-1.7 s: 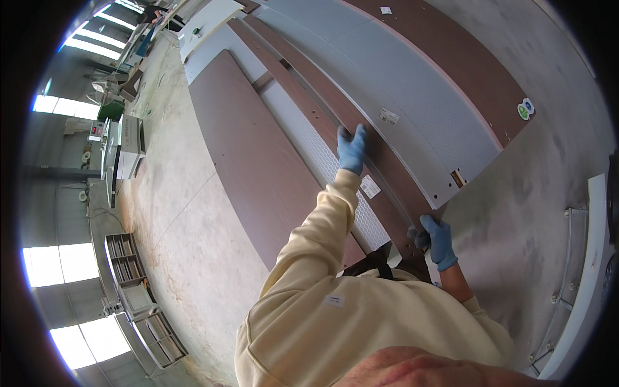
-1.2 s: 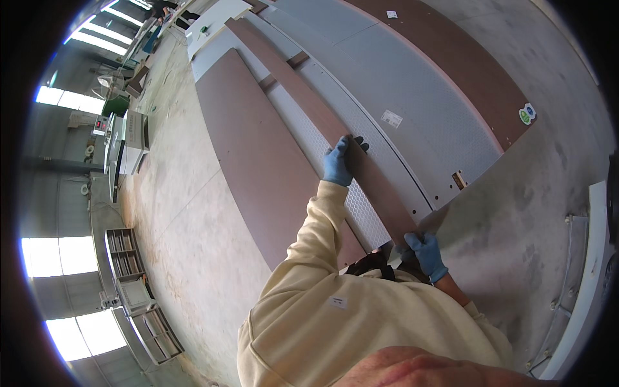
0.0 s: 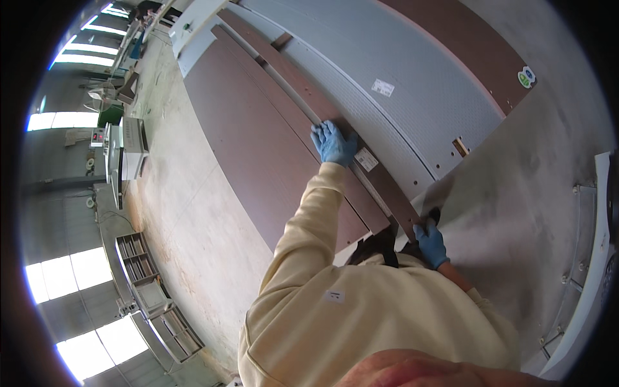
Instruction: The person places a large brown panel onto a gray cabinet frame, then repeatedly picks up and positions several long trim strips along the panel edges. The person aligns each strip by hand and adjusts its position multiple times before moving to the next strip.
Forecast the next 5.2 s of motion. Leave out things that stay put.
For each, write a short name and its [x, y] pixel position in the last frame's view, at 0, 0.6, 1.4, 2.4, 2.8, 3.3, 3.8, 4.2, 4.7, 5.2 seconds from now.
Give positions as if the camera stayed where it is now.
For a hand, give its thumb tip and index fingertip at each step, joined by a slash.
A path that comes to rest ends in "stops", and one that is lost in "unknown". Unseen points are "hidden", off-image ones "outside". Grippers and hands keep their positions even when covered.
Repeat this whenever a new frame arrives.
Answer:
long brown strip with white label: [319, 104] [319, 85] [340, 88] [330, 78] [322, 75] [332, 70] [380, 28] [387, 28] [400, 35] [399, 35]
left hand: [353, 134]/[326, 119] [351, 116]/[327, 102] [357, 101]/[330, 88] [359, 100]/[331, 89] [334, 93]/[318, 94] [340, 88]/[344, 89] [396, 56]/[397, 59] [405, 62]/[404, 66] [418, 52]/[406, 51] [412, 44]/[384, 37]
right hand: [415, 224]/[422, 223] [413, 206]/[416, 208] [425, 196]/[424, 193] [427, 192]/[428, 189] [422, 198]/[421, 197] [440, 203]/[441, 202] [496, 169]/[494, 169] [499, 162]/[496, 161] [495, 152]/[488, 157] [496, 139]/[492, 147]

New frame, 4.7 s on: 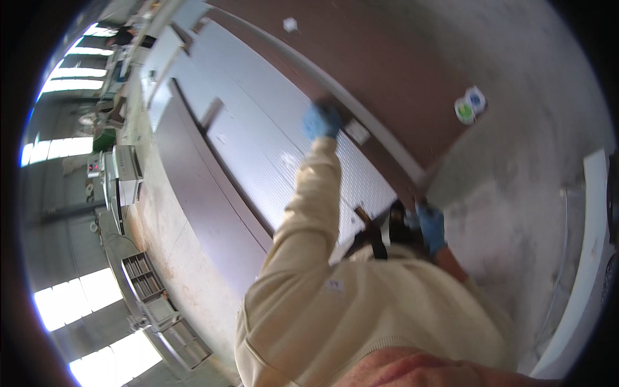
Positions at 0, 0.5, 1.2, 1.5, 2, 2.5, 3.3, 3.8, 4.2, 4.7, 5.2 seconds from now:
long brown strip with white label: [311, 87] [316, 83] [304, 75] [303, 72] [299, 69] [310, 71] [317, 79] stops
long plain brown strip: [213, 169] [213, 169] [213, 169] [213, 169] [213, 169] [210, 161] [240, 188] [231, 165] [240, 150] [243, 151] [250, 157]
left hand: [330, 106]/[319, 104] [327, 93]/[301, 88] [322, 87]/[299, 80] [323, 87]/[300, 80] unknown
right hand: [418, 203]/[414, 207] [417, 192]/[414, 200] [409, 182]/[415, 188] [410, 182]/[417, 187] [411, 182]/[420, 186] [416, 179]/[416, 186] [326, 254]/[333, 258] [335, 252]/[334, 252] [336, 249]/[335, 250] [337, 245]/[339, 250] [336, 245]/[339, 255]

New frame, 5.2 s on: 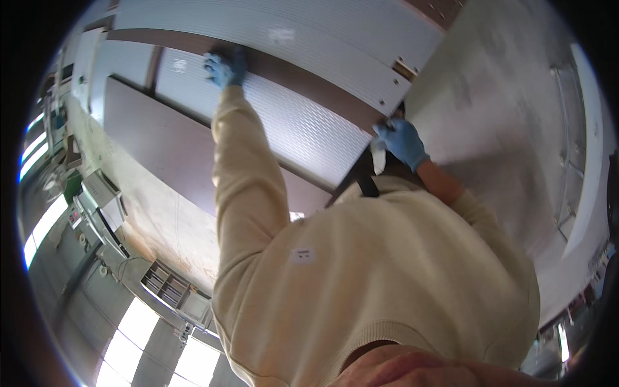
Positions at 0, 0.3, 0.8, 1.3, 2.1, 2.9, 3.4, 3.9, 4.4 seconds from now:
long plain brown strip: [227, 51] [215, 49] [218, 49] [219, 49] [238, 54] [207, 52] [208, 50] [233, 57] [233, 57]
left hand: [242, 45]/[206, 55] [245, 49]/[213, 54] [246, 49]/[213, 55] [246, 48]/[212, 54] [242, 45]/[209, 52] [286, 53]/[245, 54] [287, 51]/[245, 52] [398, 91]/[366, 55] [473, 159]/[485, 130]
right hand: [377, 125]/[382, 137] [378, 126]/[386, 134] [379, 121]/[387, 129] [382, 121]/[389, 127] [377, 119]/[384, 121] [382, 110]/[382, 114] [382, 106]/[384, 108] [418, 135]/[418, 137] [464, 171]/[461, 176]

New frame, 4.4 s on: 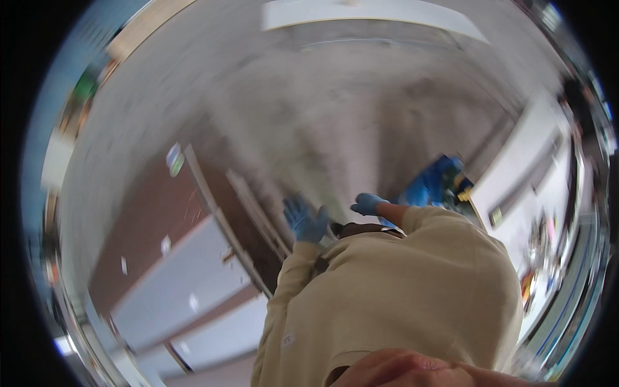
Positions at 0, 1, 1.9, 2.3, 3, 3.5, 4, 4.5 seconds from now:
long brown strip with green sticker: hidden [532, 181] [544, 172] [536, 185] [536, 191] [469, 98] [251, 185] [179, 297]
left hand: [324, 209]/[298, 193] [394, 205]/[390, 186] [465, 208]/[461, 198] [470, 205]/[465, 202] [512, 224]/[509, 231] [486, 169]/[484, 171] [307, 184]/[315, 180] [208, 265]/[215, 253]
right hand: [351, 208]/[360, 209] [477, 237]/[490, 243] [494, 211]/[506, 219] [457, 247]/[473, 254] [439, 280]/[463, 283] [456, 262]/[473, 247] [413, 220]/[406, 199] [310, 231]/[290, 221]

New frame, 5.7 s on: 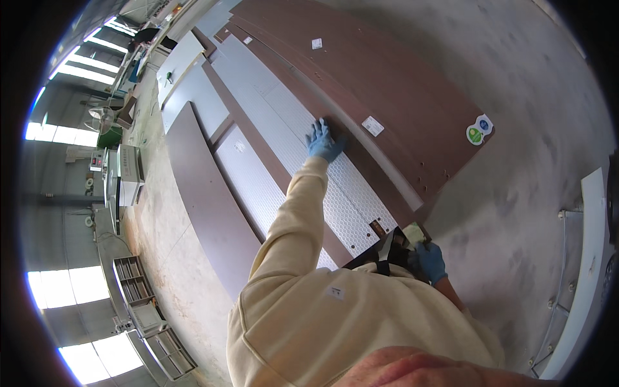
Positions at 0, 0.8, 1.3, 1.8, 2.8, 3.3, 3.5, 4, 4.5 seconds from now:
long brown strip with green sticker: [309, 102] [315, 93] [329, 102] [325, 98] [320, 98] [320, 100] [324, 99] [332, 110] [332, 110]
left hand: [344, 135]/[320, 117] [337, 115]/[313, 101] unknown
right hand: [418, 244]/[414, 249] [412, 217]/[409, 225] [410, 213]/[406, 221] [407, 215]/[406, 222] [410, 209]/[409, 217] [415, 211]/[413, 216] [425, 243]/[424, 243] [413, 303]/[416, 305] outside

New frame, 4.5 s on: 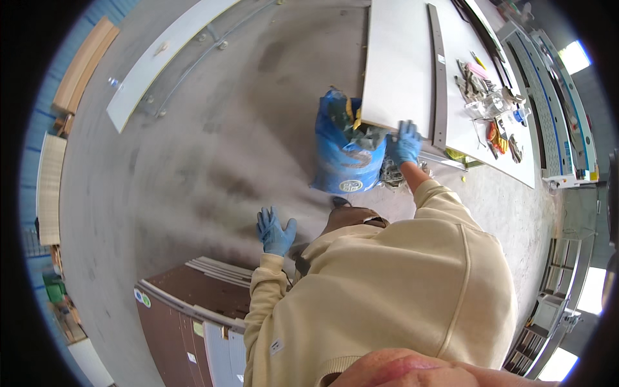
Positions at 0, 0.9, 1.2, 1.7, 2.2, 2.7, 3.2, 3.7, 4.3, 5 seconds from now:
shorter brown strip with holes and label: [441, 73] [451, 106] [454, 97] [361, 57] [217, 271] outside outside outside stops
left hand: [294, 222]/[271, 207] [417, 146]/[415, 152] [446, 142]/[446, 148] [397, 99]/[392, 96] [264, 245]/[260, 238] [284, 369]/[280, 365] [284, 381]/[281, 378] [283, 382]/[288, 379] [277, 383]/outside [276, 384]/outside
right hand: [387, 137]/[403, 123] [430, 230]/[447, 215] [431, 225]/[452, 210] [429, 179]/[437, 152] [346, 187]/[322, 175] [311, 315]/[290, 326] [301, 347]/[281, 352] [291, 331]/[297, 325] [288, 332]/[298, 327] [297, 326]/[303, 318]

